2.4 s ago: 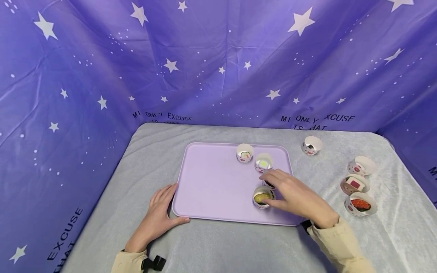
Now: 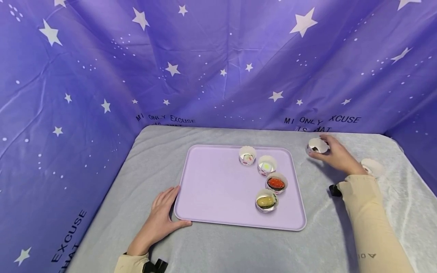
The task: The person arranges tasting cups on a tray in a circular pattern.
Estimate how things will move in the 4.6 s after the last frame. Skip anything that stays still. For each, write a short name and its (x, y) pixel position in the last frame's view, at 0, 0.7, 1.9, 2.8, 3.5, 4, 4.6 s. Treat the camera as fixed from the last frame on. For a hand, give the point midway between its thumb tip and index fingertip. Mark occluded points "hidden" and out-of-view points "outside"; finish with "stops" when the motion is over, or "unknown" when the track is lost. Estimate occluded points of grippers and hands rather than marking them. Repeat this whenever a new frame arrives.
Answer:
paper cup with triangular rice ball: (317, 147) (317, 147) (294, 150) (260, 176) (246, 198) (241, 204) (242, 205)
right hand: (320, 145) (318, 145) (292, 149) (257, 178) (244, 199) (241, 207) (242, 208)

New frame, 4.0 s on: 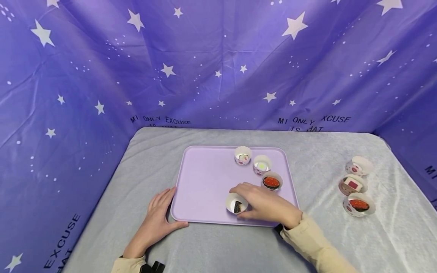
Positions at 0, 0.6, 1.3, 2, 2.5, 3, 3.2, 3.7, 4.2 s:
right hand: (237, 206) (239, 207) (247, 203) (282, 194) (315, 196) (343, 195) (352, 193) (362, 198) (365, 205)

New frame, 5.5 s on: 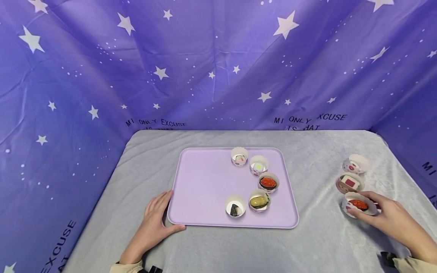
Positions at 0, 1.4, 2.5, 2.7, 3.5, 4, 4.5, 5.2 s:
paper cup with red roe sushi: (359, 205) (302, 189) (231, 189) (220, 195) (211, 198) stops
right hand: (359, 203) (298, 190) (230, 193) (220, 197) (209, 199) (212, 202) (212, 201) (225, 190)

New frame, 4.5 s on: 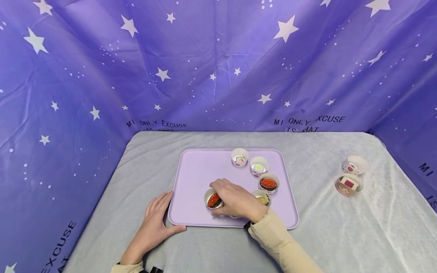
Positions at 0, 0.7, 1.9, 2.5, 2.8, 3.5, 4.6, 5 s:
right hand: (213, 201) (226, 190) (292, 169) (322, 168) (339, 168) (363, 176) (349, 182) (349, 182)

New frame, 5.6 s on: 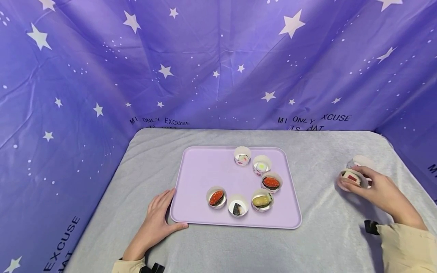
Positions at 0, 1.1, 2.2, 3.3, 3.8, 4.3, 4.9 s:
paper cup with square red-centered sushi: (352, 179) (311, 159) (262, 161) (217, 167) (211, 171) (210, 176) (210, 178)
right hand: (352, 178) (308, 159) (260, 161) (215, 171) (210, 176) (209, 180) (208, 179)

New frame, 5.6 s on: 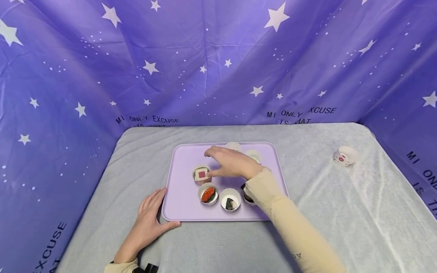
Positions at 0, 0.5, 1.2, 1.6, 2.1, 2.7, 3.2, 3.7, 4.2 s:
right hand: (208, 166) (231, 159) (267, 150) (290, 148) (314, 146) (339, 148) (347, 147) (348, 150) (348, 151)

